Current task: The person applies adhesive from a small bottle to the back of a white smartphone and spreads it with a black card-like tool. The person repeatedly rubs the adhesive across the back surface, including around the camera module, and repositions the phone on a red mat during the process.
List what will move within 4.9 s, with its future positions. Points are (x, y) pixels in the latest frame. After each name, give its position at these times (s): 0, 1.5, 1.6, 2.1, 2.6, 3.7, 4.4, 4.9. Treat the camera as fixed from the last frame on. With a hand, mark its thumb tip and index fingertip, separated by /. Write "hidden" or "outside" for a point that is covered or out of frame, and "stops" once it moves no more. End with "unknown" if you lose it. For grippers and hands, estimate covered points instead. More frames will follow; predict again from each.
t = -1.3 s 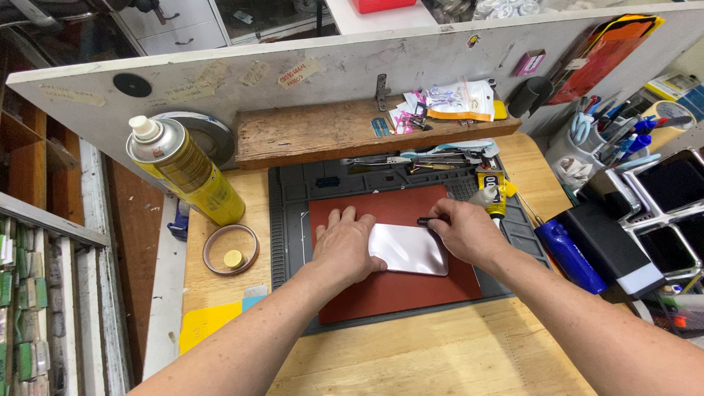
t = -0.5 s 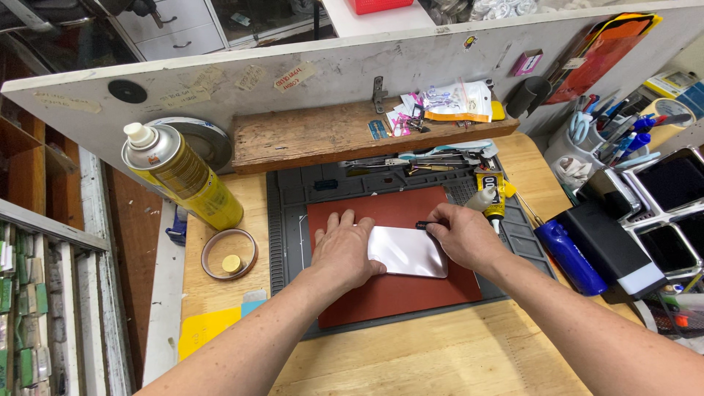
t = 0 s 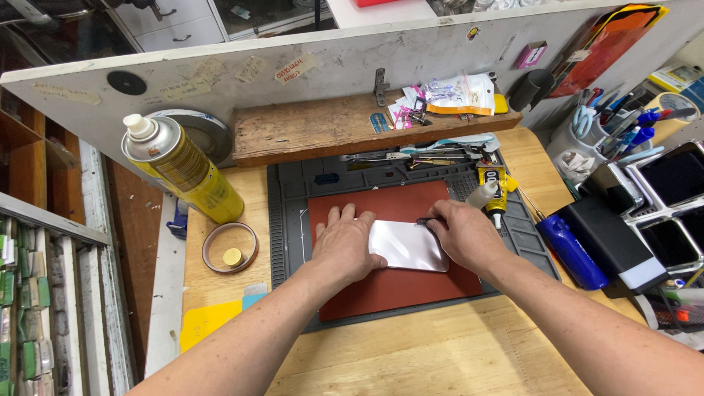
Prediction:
small translucent dropper bottle: (481, 196) (481, 196) (481, 196) (482, 196) (462, 223) (459, 226) (472, 183) (468, 177)
left hand: (385, 269)/(372, 224) (385, 269)/(374, 222) (385, 269)/(374, 226) (385, 279)/(381, 225) (386, 267)/(369, 238) (387, 268)/(369, 236) (388, 273)/(376, 234) (382, 274)/(373, 229)
right hand: (430, 222)/(436, 220) (425, 224)/(430, 222) (424, 225)/(429, 221) (474, 212)/(502, 188) (457, 234)/(459, 214) (464, 238)/(462, 220) (465, 193)/(485, 176) (458, 216)/(458, 202)

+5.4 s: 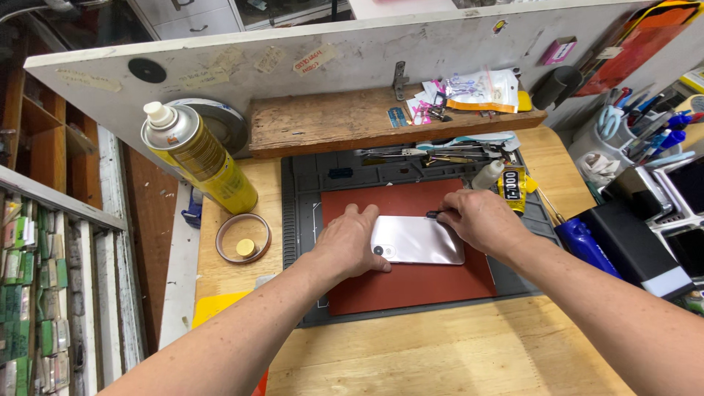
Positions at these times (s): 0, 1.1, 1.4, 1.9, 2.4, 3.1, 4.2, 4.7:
small black blade tool: (437, 215) (418, 216) stops
small translucent dropper bottle: (486, 176) (486, 176) (486, 176) (488, 172) (455, 230) (455, 225) (483, 187) (483, 187)
left hand: (387, 274)/(371, 227) (387, 273)/(371, 220) (389, 275)/(375, 221) (388, 276)/(379, 216) (388, 271)/(380, 215) (387, 270)/(378, 214) (388, 274)/(374, 213) (384, 273)/(367, 216)
right hand: (440, 217)/(446, 212) (422, 219)/(425, 213) (444, 215)/(454, 203) (479, 183)/(496, 168) (452, 243)/(456, 215) (454, 238)/(457, 221) (506, 194)/(522, 178) (423, 219)/(428, 214)

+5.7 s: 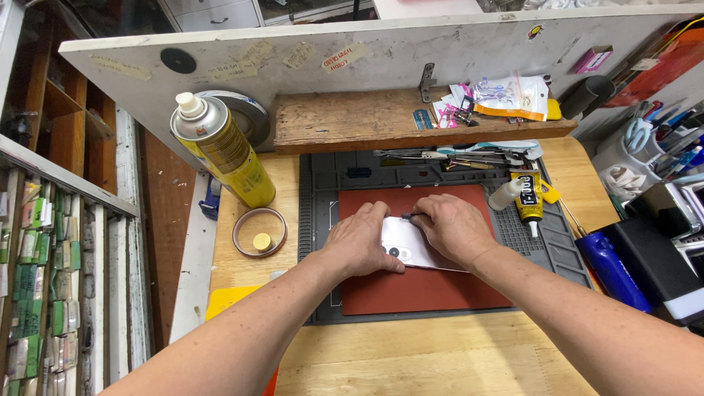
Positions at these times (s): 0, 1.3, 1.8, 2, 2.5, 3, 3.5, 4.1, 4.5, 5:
white smartphone: (425, 246) (430, 248) (441, 248) (441, 249) (439, 248) (438, 246) (433, 247) (431, 247) (431, 247) (441, 252)
small black blade tool: (411, 217) (418, 217) (429, 219) stops
small translucent dropper bottle: (505, 195) (505, 195) (506, 189) (505, 193) (501, 195) (478, 225) (459, 244) (455, 241) (453, 240) (518, 201)
left hand: (402, 275)/(386, 215) (404, 275)/(390, 223) (404, 278)/(405, 221) (403, 277)/(406, 220) (402, 273)/(406, 213) (402, 271)/(403, 209) (402, 270)/(397, 210) (401, 272)/(399, 212) (402, 272)/(398, 213) (402, 277)/(403, 221)
right hand: (415, 220)/(419, 217) (421, 221)/(426, 215) (497, 202)/(532, 188) (496, 198)/(530, 179) (487, 197)/(507, 197) (462, 230)/(480, 214) (446, 256)/(466, 242) (440, 251)/(460, 240) (442, 252)/(462, 239) (510, 202)/(534, 191)

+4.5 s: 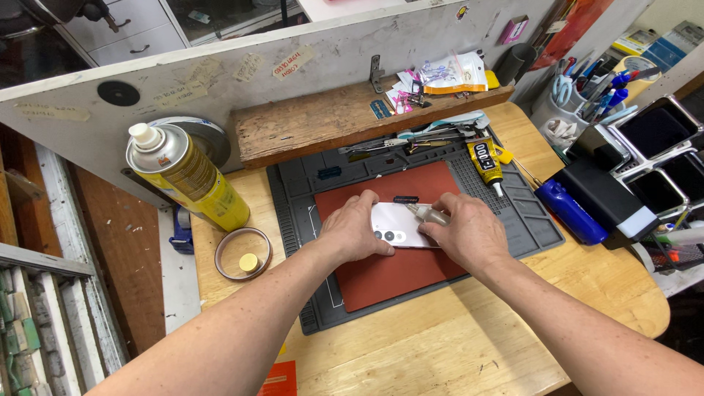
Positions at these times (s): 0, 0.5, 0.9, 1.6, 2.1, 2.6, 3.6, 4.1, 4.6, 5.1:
small black blade tool: (406, 199) (406, 199) (406, 199) (410, 204) (408, 205) (395, 204) (387, 202) stops
small translucent dropper bottle: (432, 216) (480, 167) (472, 169) stops
right hand: (425, 230)/(439, 214) (474, 170)/(492, 155) (465, 186)/(481, 151) (416, 218)/(417, 188) (413, 209)/(418, 204) (402, 209)/(406, 205) (393, 207)/(396, 201) (392, 212)/(395, 199) (392, 205)/(396, 198) (390, 205)/(394, 197)

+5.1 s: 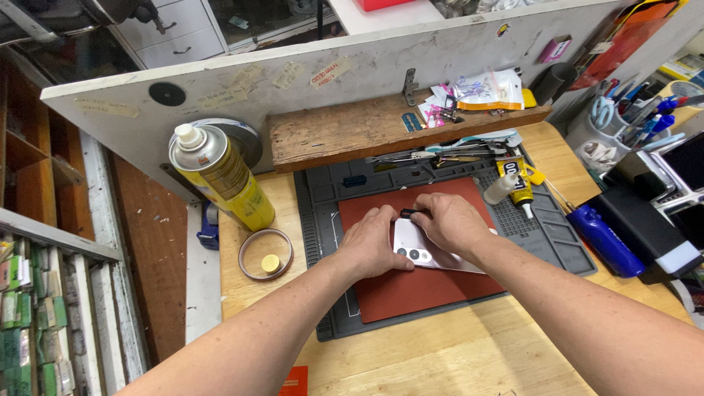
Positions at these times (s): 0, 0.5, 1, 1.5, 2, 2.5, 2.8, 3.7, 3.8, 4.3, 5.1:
white smartphone: (435, 249) (435, 250) (437, 249) (438, 248) (446, 245) (450, 247) (442, 246) (426, 258) stops
small black blade tool: (410, 213) (409, 217) (409, 215) (427, 219) (498, 211) (514, 217) (503, 219) (467, 227) stops
left hand: (411, 272)/(395, 221) (413, 271)/(396, 217) (413, 273)/(395, 214) (413, 272)/(397, 220) (416, 225)/(414, 219) (443, 244)/(426, 218) (435, 276)/(427, 228) (438, 292)/(422, 213) stops
right hand: (414, 217)/(418, 210) (414, 221)/(417, 215) (413, 217)/(416, 212) (433, 223)/(437, 219) (501, 217)/(503, 220) (513, 224)/(511, 230) (502, 226)/(507, 229) (468, 233)/(472, 237) stops

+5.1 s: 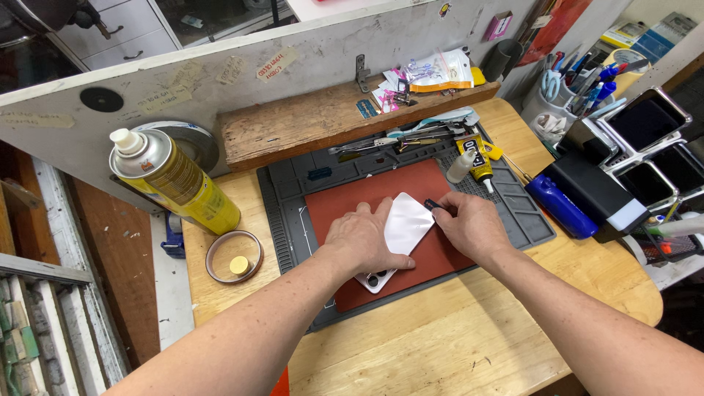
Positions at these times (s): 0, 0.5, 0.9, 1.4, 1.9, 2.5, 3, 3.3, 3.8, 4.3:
white smartphone: (395, 241) (395, 241) (395, 241) (395, 240) (395, 241) (400, 231) (398, 221) (398, 230) stops
small black blade tool: (433, 207) (433, 206) (433, 204) (436, 210) (435, 208) (441, 203) (421, 193) (405, 199) stops
right hand: (435, 212)/(440, 213) (435, 211)/(439, 211) (436, 210)/(439, 208) (439, 214)/(442, 211) (438, 213)/(441, 211) (442, 208)/(445, 213) (425, 197)/(428, 195) (408, 203)/(413, 199) stops

